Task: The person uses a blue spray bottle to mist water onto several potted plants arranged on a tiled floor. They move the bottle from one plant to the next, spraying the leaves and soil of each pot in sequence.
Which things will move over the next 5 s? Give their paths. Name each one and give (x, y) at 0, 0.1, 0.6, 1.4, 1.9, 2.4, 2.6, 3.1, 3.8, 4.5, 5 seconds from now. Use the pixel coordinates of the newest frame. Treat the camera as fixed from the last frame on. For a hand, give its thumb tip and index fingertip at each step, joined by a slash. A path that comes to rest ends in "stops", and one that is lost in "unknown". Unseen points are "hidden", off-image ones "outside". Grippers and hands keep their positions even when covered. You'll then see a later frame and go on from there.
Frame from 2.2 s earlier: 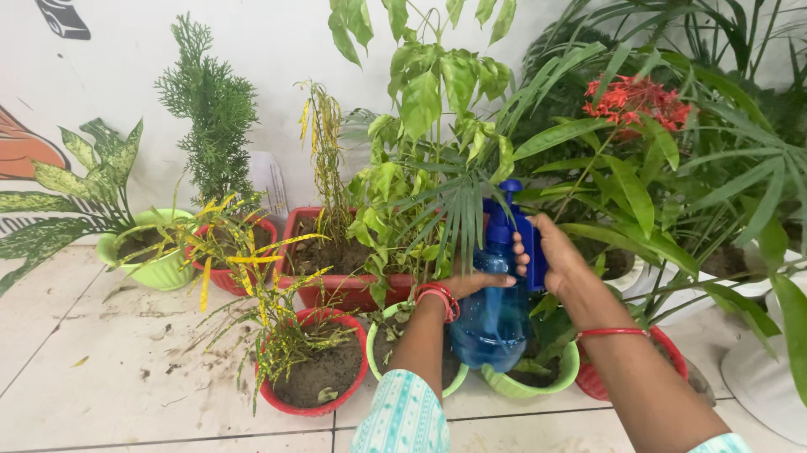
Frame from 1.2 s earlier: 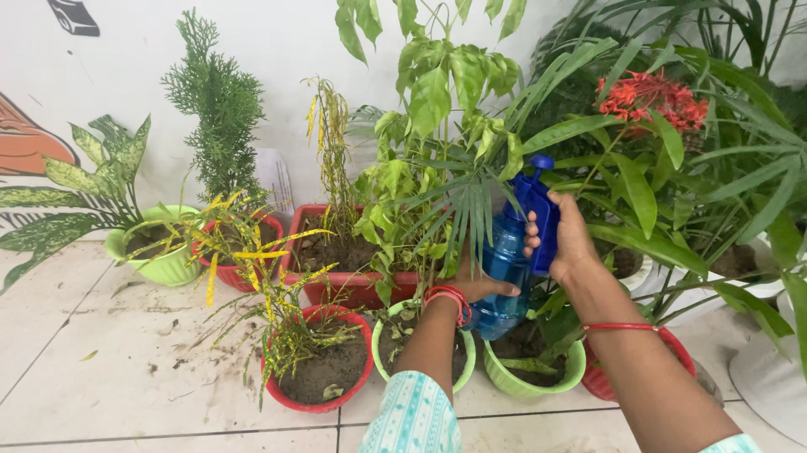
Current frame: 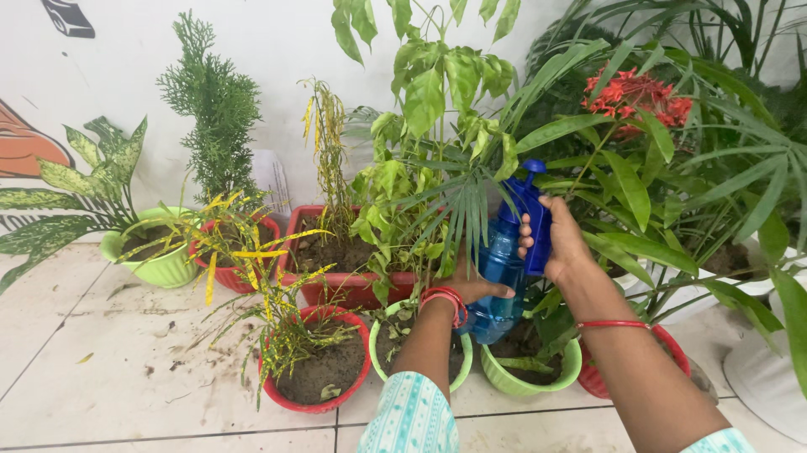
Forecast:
blue spray bottle: (506, 257) (505, 258) (504, 261) (502, 262) (499, 268) stops
left hand: (511, 298)/(465, 231) (512, 298)/(467, 230) (511, 301)/(467, 229) (511, 301)/(464, 238) (506, 304)/(461, 242) (505, 303)/(460, 243) (506, 301)/(465, 244) (513, 289)/(497, 236) (513, 289)/(479, 231) (513, 290)/(480, 231) (511, 292)/(504, 240)
right hand: (543, 197)/(529, 218) (539, 200)/(528, 218) (543, 196)/(527, 221) (535, 202)/(523, 220) (522, 206)/(515, 227) (523, 202)/(515, 228) (519, 209)/(513, 229) (517, 209)/(510, 231) stops

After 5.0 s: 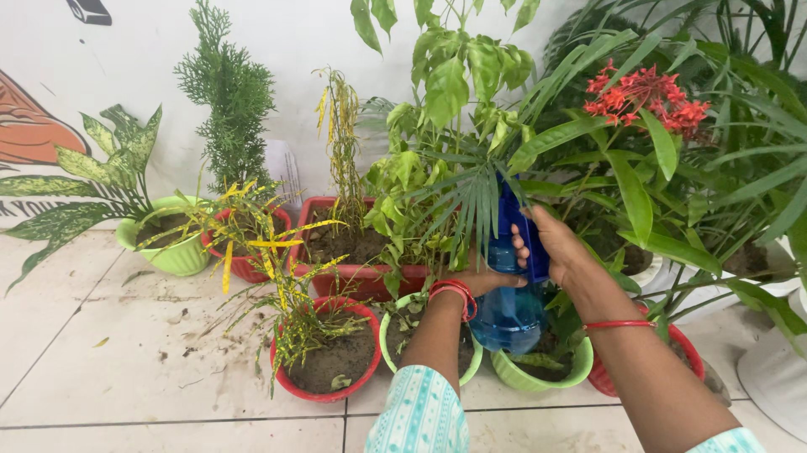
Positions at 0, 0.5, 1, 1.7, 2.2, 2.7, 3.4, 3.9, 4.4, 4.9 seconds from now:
blue spray bottle: (508, 267) (506, 269) (502, 270) (502, 270) (503, 269) (503, 268) (505, 268) (505, 268) (525, 241) (542, 200)
left hand: (522, 286)/(516, 234) (520, 290)/(483, 240) (516, 290)/(489, 248) (515, 292)/(487, 250) (517, 292)/(478, 241) (515, 293)/(477, 244) (516, 293)/(473, 238) (518, 290)/(487, 240) (525, 291)/(476, 236) (523, 270)/(480, 217)
right hand: (531, 203)/(518, 228) (518, 205)/(513, 230) (515, 212)/(510, 230) (513, 211)/(510, 233) (514, 207)/(511, 232) (517, 202)/(512, 232) (520, 202)/(514, 236) (520, 206)/(514, 234) (566, 182)/(551, 203) (592, 157)/(569, 173)

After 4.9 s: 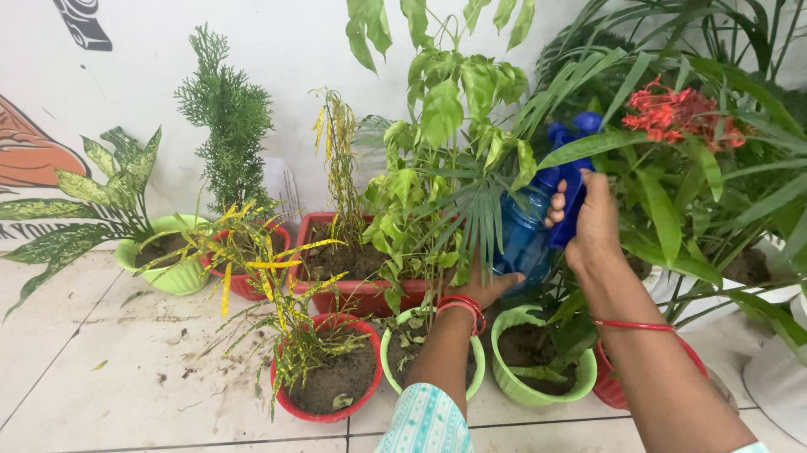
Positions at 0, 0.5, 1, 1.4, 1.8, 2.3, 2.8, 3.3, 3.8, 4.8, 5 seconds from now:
blue spray bottle: (540, 211) (549, 189) (544, 191) (533, 180) (522, 182) (514, 191) (512, 194) (512, 196) (509, 198) (521, 208) (524, 208)
left hand: (523, 281)/(478, 229) (533, 264)/(482, 212) (545, 241)/(509, 202) (556, 231)/(542, 198) (556, 224)/(538, 185) (546, 223)/(519, 200) (543, 227)/(520, 202) (543, 225)/(521, 200) (543, 234)/(514, 211) (552, 242)/(531, 210) (553, 250)/(532, 213)
right hand: (588, 170)/(566, 186) (609, 154)/(581, 168) (600, 154)/(576, 174) (586, 148)/(557, 182) (558, 158)/(536, 185) (542, 166)/(525, 189) (540, 166)/(521, 192) (548, 159)/(521, 193) (530, 173)/(514, 197) (549, 168)/(529, 191) (554, 170)/(535, 191)

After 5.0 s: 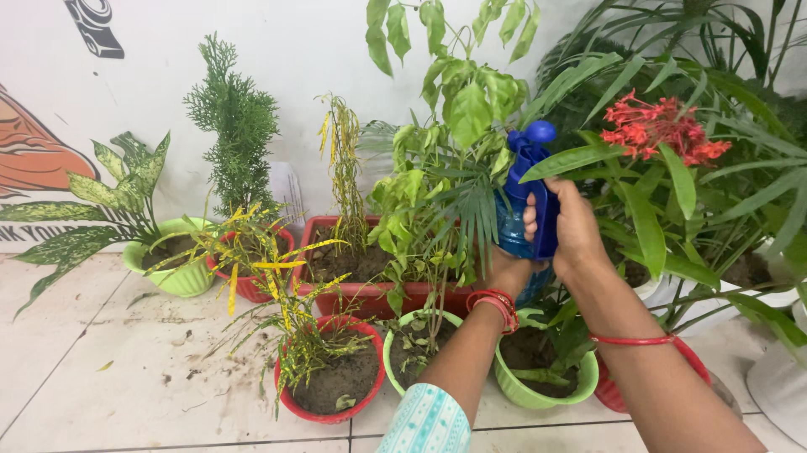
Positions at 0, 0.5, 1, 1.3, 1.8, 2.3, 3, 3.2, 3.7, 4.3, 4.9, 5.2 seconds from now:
blue spray bottle: (525, 214) (526, 220) (522, 233) (519, 235) (519, 246) (521, 253) (520, 254) (517, 257) (525, 261) (525, 262) (523, 265) (519, 277)
left hand: (554, 255)/(532, 219) (554, 264)/(535, 225) (551, 279)/(517, 240) (545, 284)/(496, 252) (544, 296)/(513, 255) (539, 299)/(483, 246) (539, 294)/(499, 265) (542, 285)/(531, 258) (540, 289)/(532, 260) (543, 287)/(536, 255) (543, 289)/(539, 254) (542, 296)/(541, 251)
right hand: (553, 177)/(534, 198) (560, 176)/(541, 200) (548, 185)/(530, 212) (545, 194)/(530, 213) (543, 200)/(531, 218) (552, 194)/(536, 218) (545, 199)/(532, 218) (541, 202)/(530, 224) (556, 200)/(545, 224) (574, 185)/(551, 224) (562, 190)/(546, 227) (546, 207)/(538, 234)

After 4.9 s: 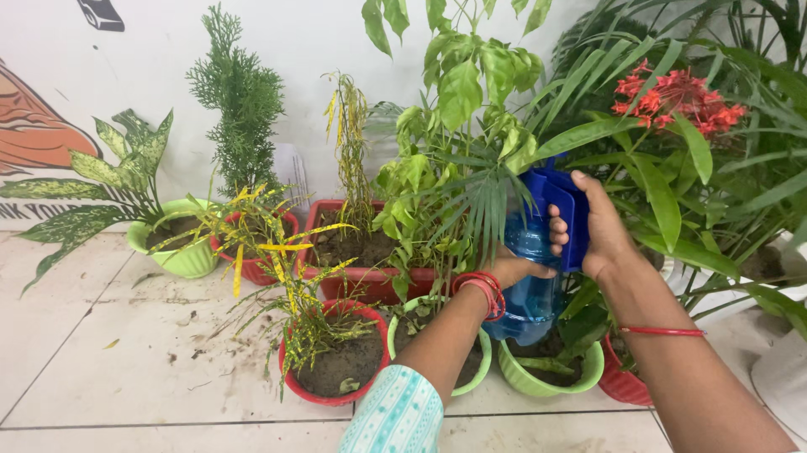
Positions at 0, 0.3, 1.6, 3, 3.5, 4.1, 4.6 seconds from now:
blue spray bottle: (532, 252) (528, 264) (511, 241) (521, 248) (523, 252) stops
left hand: (552, 276)/(549, 241) (551, 283)/(552, 237) (535, 266)/(529, 222) (541, 249)/(522, 207) (507, 205)/(538, 210) (501, 205)/(535, 211) (546, 264)/(536, 235)
right hand: (577, 174)/(559, 212) (559, 192)/(549, 220) (533, 187)/(524, 209) (562, 170)/(543, 205) (552, 188)/(540, 208) (551, 193)/(538, 210) (559, 190)/(544, 211)

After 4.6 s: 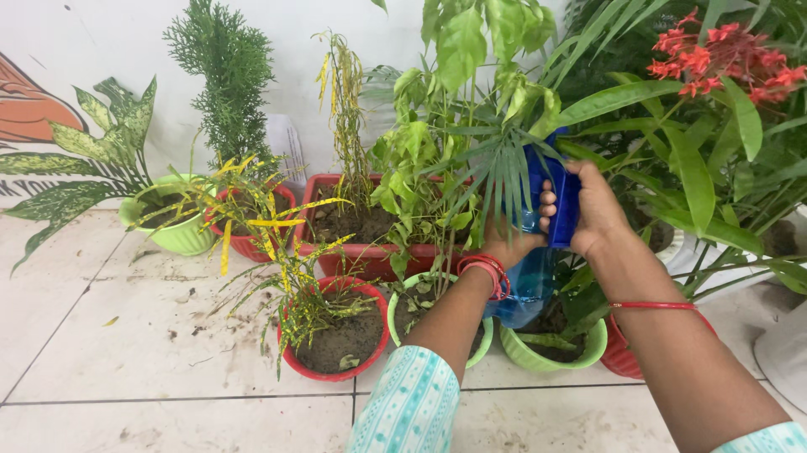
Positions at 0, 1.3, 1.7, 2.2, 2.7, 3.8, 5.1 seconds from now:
blue spray bottle: (532, 232) (533, 231) (537, 219) (540, 221) (538, 223) (539, 212) (535, 209)
left hand: (551, 241)/(542, 210) (526, 193)/(550, 188) (542, 192)/(551, 175) (561, 255)/(539, 184) (558, 250)/(543, 188) (558, 222)/(552, 190) (546, 234)/(520, 171)
right hand: (568, 161)/(551, 185) (571, 161)/(555, 182) (591, 145)/(566, 174) (588, 149)/(562, 180) (578, 155)/(557, 181) (578, 153)/(552, 172) (580, 140)/(550, 184)

